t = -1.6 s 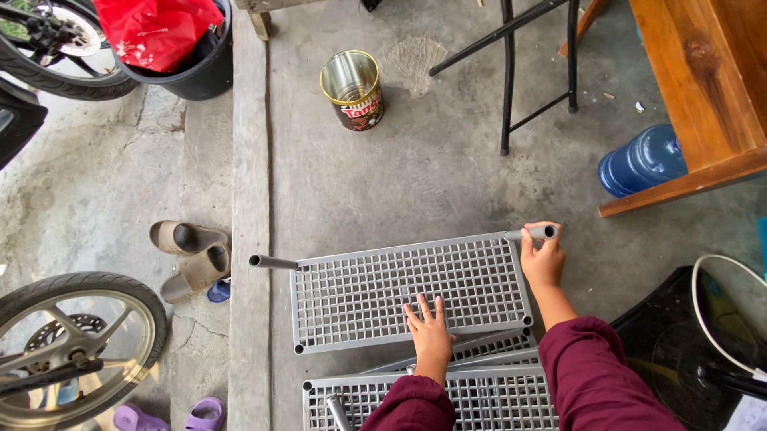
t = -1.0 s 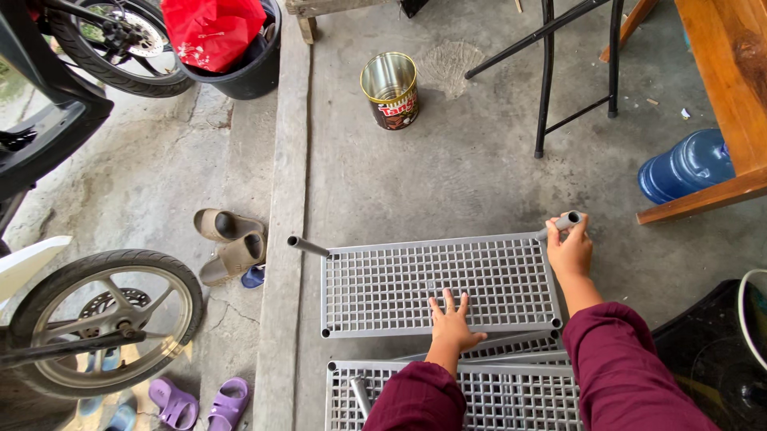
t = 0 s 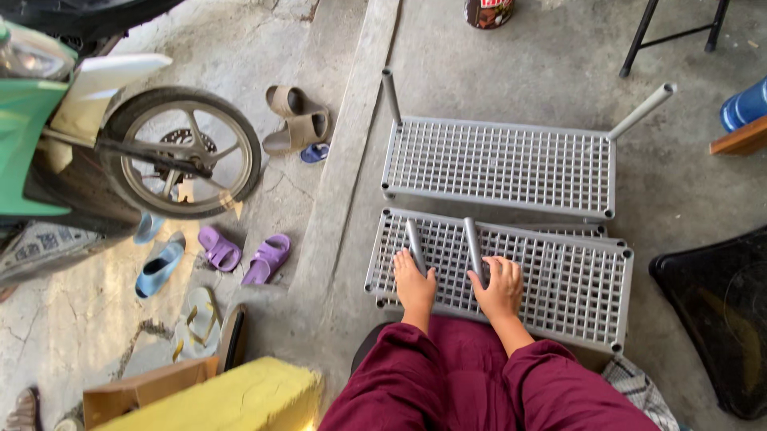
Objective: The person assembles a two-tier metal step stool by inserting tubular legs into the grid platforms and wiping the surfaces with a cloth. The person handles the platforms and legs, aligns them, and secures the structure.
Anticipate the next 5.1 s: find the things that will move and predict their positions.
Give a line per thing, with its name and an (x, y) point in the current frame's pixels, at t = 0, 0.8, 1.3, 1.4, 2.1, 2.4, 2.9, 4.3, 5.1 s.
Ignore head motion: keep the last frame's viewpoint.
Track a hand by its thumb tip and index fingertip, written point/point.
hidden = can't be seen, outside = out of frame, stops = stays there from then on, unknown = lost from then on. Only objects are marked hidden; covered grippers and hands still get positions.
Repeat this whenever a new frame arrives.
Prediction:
gray tubular leg: (475, 250) (437, 204) (403, 165) (402, 163) (384, 163) stops
gray tubular leg: (416, 248) (393, 211) (354, 172) (355, 170) (372, 143) (376, 148) (344, 113) (645, 191) (636, 182)
left hand: (433, 268)/(402, 246) (391, 231)/(381, 224) (354, 180)/(347, 172) (355, 180)/(354, 174) (384, 164)/(371, 155) (384, 167)/(375, 159) (349, 135)/(338, 124) (590, 229)/(586, 215) (587, 247)/(592, 228)
right hand: (471, 273)/(487, 257) (423, 222)/(436, 214) (386, 172)/(393, 163) (385, 169)/(392, 161) (382, 172)/(384, 165) (380, 174)/(384, 167) (409, 128)/(411, 123) (650, 183)/(659, 182) (627, 171)/(632, 173)

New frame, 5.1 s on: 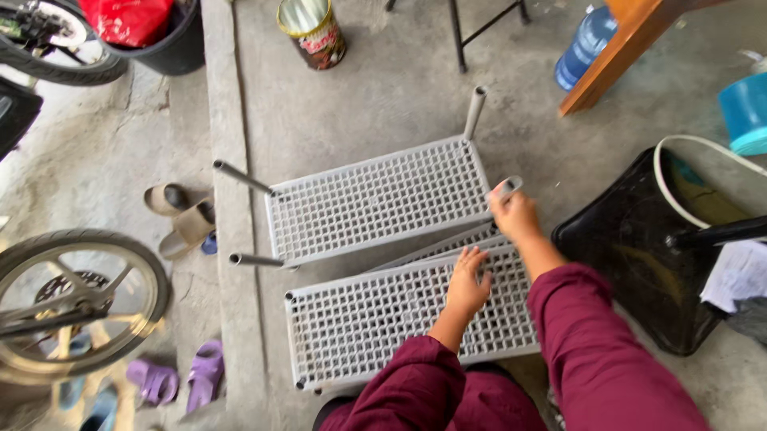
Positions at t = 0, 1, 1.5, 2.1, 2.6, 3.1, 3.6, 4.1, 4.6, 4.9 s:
gray grid platform: (413, 314) (424, 326) (423, 335) (420, 316) (423, 299) (432, 310) (429, 303) (438, 300) stops
white checkered cloth: hidden (594, 417) (594, 417) (594, 417) (594, 417) (594, 417) (610, 408) (573, 355) (375, 377) (353, 341)
left hand: (487, 276)/(484, 254) (315, 363)/(289, 355) (300, 375)/(285, 367) (301, 375)/(289, 364) (312, 358)/(292, 345) (315, 374)/(292, 364) (297, 350)/(286, 340) (335, 336)/(328, 322) (349, 340)/(376, 333) (298, 307)/(283, 307)
right hand: (490, 191)/(496, 190) (516, 325)/(550, 316) (527, 341)/(553, 333) (521, 322)/(542, 300) (517, 310)/(540, 288) (570, 347)/(593, 347) (604, 361)/(617, 357) (621, 347)/(617, 334) (363, 412)/(367, 375) (339, 340)/(343, 323)

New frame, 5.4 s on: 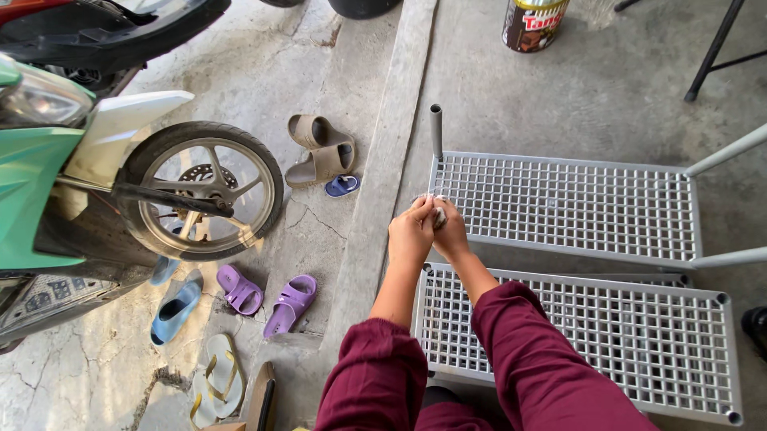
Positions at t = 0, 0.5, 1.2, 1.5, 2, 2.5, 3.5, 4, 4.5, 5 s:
white checkered cloth: (436, 213) (434, 215) (437, 227) (459, 228) (468, 127) (428, 143) (551, 151) (716, 126) (722, 126) (684, 166)
left hand: (430, 212)/(431, 200) (429, 205)/(427, 193) (429, 212)/(427, 199) (436, 220)/(427, 201) (477, 215)/(438, 186) (468, 203)/(439, 175) stops
right hand: (423, 214)/(426, 204) (423, 222)/(429, 208) (425, 232)/(427, 219) (452, 228)/(450, 211) (457, 140)/(474, 120) (424, 161)/(424, 152) (547, 161)/(556, 160) (685, 143)/(739, 137) (707, 131)/(738, 129) (672, 163)/(697, 162)

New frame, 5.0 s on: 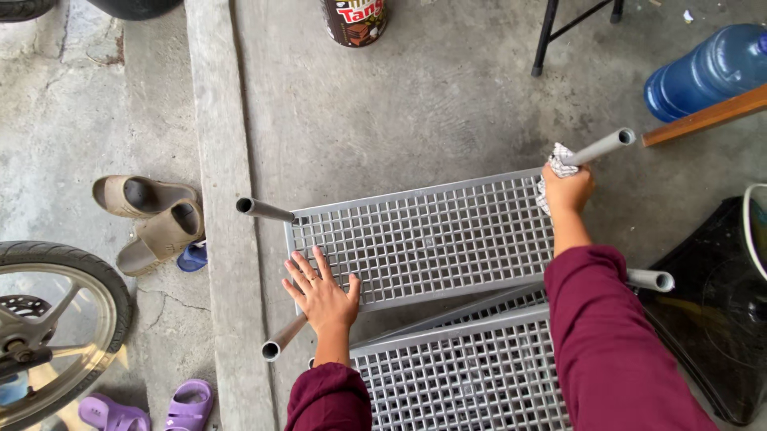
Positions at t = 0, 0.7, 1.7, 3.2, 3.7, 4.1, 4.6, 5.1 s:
gray grid platform: (470, 383) (470, 383) (470, 383) outside outside (539, 323) (467, 211) (448, 200)
white checkered cloth: (556, 174) (657, 246) (627, 237) (614, 334) stops
left hand: (350, 273)/(310, 246) (350, 268)/(310, 241) (357, 360)/(291, 361) outside outside (247, 374)/(242, 335) (249, 273)/(240, 246) (244, 274)/(236, 248)
right hand: (544, 159)/(565, 154) (631, 257)/(693, 247) (641, 288)/(702, 266) outside outside outside (684, 199)/(668, 184) (657, 190)/(646, 177)

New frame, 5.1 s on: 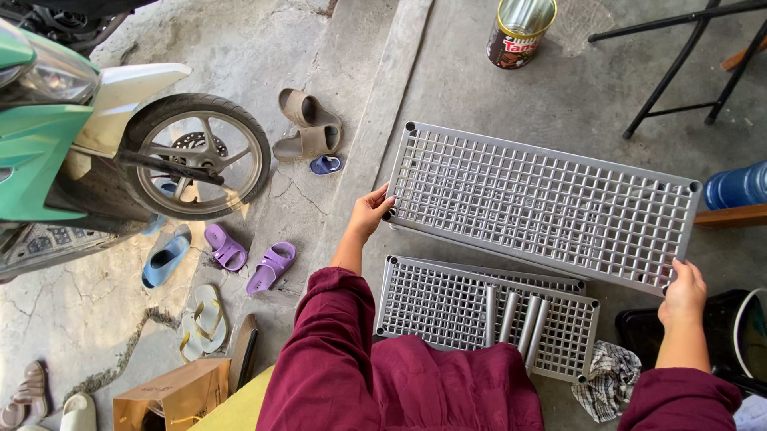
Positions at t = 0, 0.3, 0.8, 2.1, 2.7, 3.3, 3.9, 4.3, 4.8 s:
gray grid platform: (542, 206) (539, 203) (542, 197) (524, 189) (528, 191) (525, 195) (533, 193) stops
left hand: (393, 200)/(390, 184) (395, 198)/(394, 182) (391, 196)/(389, 180) (386, 190)/(383, 176) (387, 191)/(386, 179) (387, 192)/(385, 181) (384, 201)/(386, 201) stops
right hand: (679, 253)/(678, 245) (674, 251)/(670, 245) (682, 246)/(677, 237) (660, 242)/(651, 237) (664, 242)/(652, 238) (661, 239)/(646, 237) (666, 239)/(655, 240) stops

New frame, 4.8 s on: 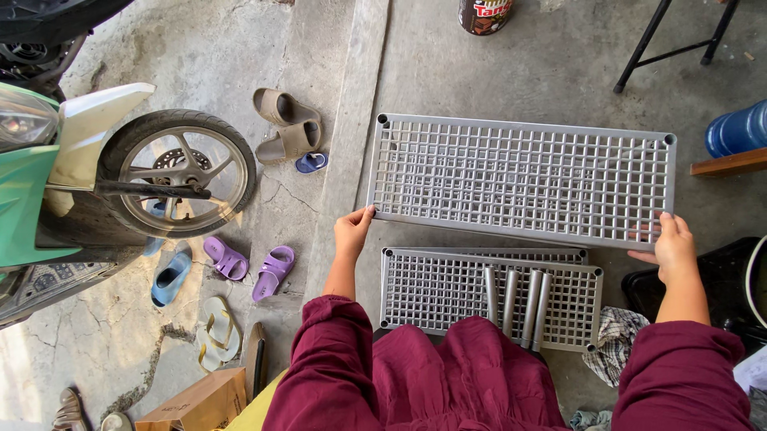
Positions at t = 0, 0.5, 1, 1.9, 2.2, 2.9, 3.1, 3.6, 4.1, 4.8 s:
gray grid platform: (521, 181) (512, 178) (514, 174) (520, 181) (532, 185) (545, 209) stops
gray tubular leg: (491, 297) (491, 297) (491, 297) (491, 297) (491, 297) (491, 297) (491, 297) (507, 303) (503, 298) (454, 270)
left hand: (371, 208)/(368, 210) (371, 206)/(350, 190) (388, 199)/(365, 187) (420, 201)/(391, 173) (493, 224)/(483, 184) (421, 267)/(394, 227) (454, 292)/(434, 253) (518, 322)/(507, 298) (512, 311)/(502, 298) (454, 299)/(448, 279)
right hand: (665, 214)/(653, 212) (672, 213)/(647, 220) (673, 216)/(639, 225) (637, 207)/(661, 186) (500, 192)/(518, 163) (623, 256)/(656, 233) (582, 283)/(617, 262) (548, 314)/(570, 300) (521, 310)/(536, 296) (449, 289)/(459, 270)

